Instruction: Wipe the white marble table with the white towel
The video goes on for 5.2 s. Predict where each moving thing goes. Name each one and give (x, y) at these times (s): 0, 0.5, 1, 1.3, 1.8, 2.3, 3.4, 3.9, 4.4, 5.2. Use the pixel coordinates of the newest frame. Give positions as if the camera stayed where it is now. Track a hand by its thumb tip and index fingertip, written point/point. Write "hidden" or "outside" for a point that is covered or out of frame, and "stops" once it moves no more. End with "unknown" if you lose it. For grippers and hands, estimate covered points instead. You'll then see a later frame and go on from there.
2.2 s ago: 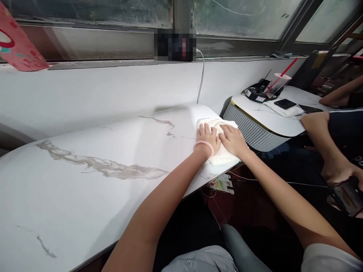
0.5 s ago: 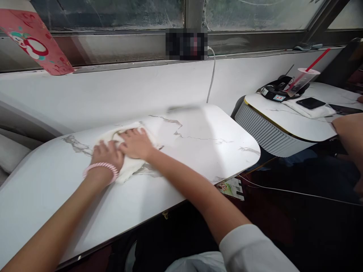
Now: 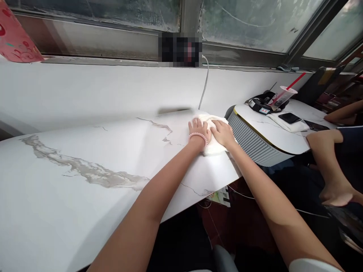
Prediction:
white towel: (212, 134) (167, 131) (7, 182) (14, 173) (103, 137) (200, 123) (97, 143) (4, 167) (58, 155) (201, 130)
left hand: (208, 130)/(204, 123) (163, 127)/(160, 120) outside outside (94, 135)/(90, 126) (196, 119)/(191, 112) (85, 133)/(84, 133) outside (46, 147)/(40, 139) (200, 126)/(195, 118)
right hand: (212, 127)/(210, 121) (168, 124)/(170, 119) outside outside/(2, 153) (100, 128)/(101, 121) (200, 116)/(198, 111) (90, 132)/(97, 128) outside (43, 143)/(48, 139) (204, 124)/(201, 120)

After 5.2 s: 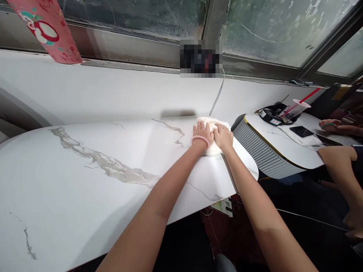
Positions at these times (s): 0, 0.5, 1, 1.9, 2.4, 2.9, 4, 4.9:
white towel: (212, 136) (138, 144) outside (227, 154) (140, 175) outside (230, 162) outside
left hand: (212, 131)/(206, 124) (129, 139)/(124, 129) unknown
right hand: (216, 130)/(213, 126) (135, 135)/(137, 130) outside (230, 146)/(227, 139) (136, 167)/(140, 153) outside (230, 157)/(232, 152) outside

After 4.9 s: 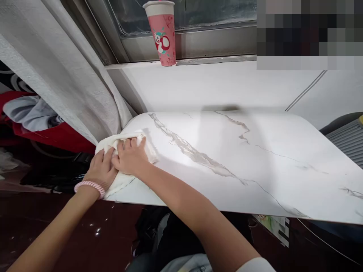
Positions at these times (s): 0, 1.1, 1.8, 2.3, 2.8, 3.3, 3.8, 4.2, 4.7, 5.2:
white towel: (122, 160) (313, 146) (179, 123) (154, 123) (211, 117) (277, 124) (272, 124) (226, 123) (147, 127) (147, 124)
left hand: (119, 159)/(116, 146) (321, 145)/(309, 131) (175, 120)/(174, 112) (153, 119)/(150, 112) (213, 114)/(205, 107) (281, 118)/(268, 110) (273, 121)/(263, 113) (224, 118)/(219, 112) (139, 120)/(136, 117) (141, 119)/(138, 115)
right hand: (115, 154)/(122, 142) (322, 141)/(315, 132) (177, 116)/(181, 110) (153, 116)/(157, 113) (216, 111)/(215, 106) (284, 118)/(278, 111) (279, 119)/(275, 113) (231, 119)/(230, 114) (146, 122)/(149, 117) (147, 118)/(149, 114)

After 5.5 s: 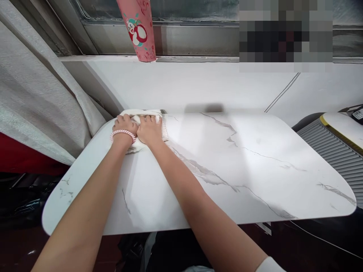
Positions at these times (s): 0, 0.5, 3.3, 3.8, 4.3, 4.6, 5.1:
white towel: (141, 129) (211, 125) (131, 131) (210, 123) (262, 126) (262, 127) (214, 129)
left hand: (132, 124)/(130, 119) (209, 118)/(201, 112) unknown
right hand: (139, 123)/(141, 118) (215, 118)/(211, 112) (126, 124)/(130, 117) (213, 115)/(209, 109) (270, 121)/(266, 116) (269, 123)/(265, 119) (214, 128)/(218, 124)

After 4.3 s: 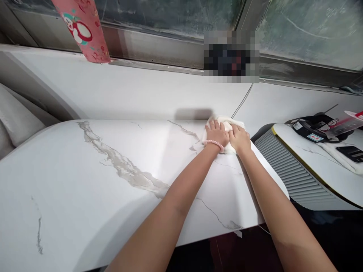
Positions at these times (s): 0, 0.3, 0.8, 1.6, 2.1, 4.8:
white towel: (225, 135) (224, 136) (178, 139) (46, 157) (189, 136) (145, 173)
left hand: (226, 131)/(220, 124) (224, 133)/(219, 126) (174, 138)/(175, 128) (48, 157)/(37, 149) (188, 133)/(182, 124) (159, 170)/(154, 152)
right hand: (231, 131)/(229, 126) (229, 133)/(227, 129) (177, 138)/(183, 133) (55, 151)/(58, 141) (192, 132)/(191, 124) (148, 167)/(147, 148)

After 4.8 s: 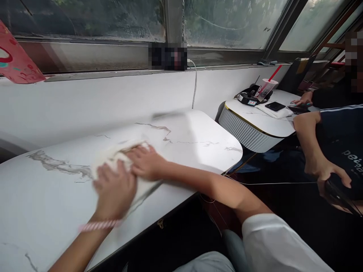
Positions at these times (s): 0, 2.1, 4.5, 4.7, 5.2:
white towel: (128, 174) (88, 198) (88, 161) (146, 137) (205, 126)
left hand: (140, 166)/(130, 155) (101, 184)/(91, 174) (98, 155)/(89, 147) (146, 137)/(137, 130) (206, 125)/(200, 118)
right hand: (128, 167)/(122, 152) (84, 191)/(81, 173) (89, 154)/(88, 145) (150, 131)/(146, 127) (207, 120)/(205, 117)

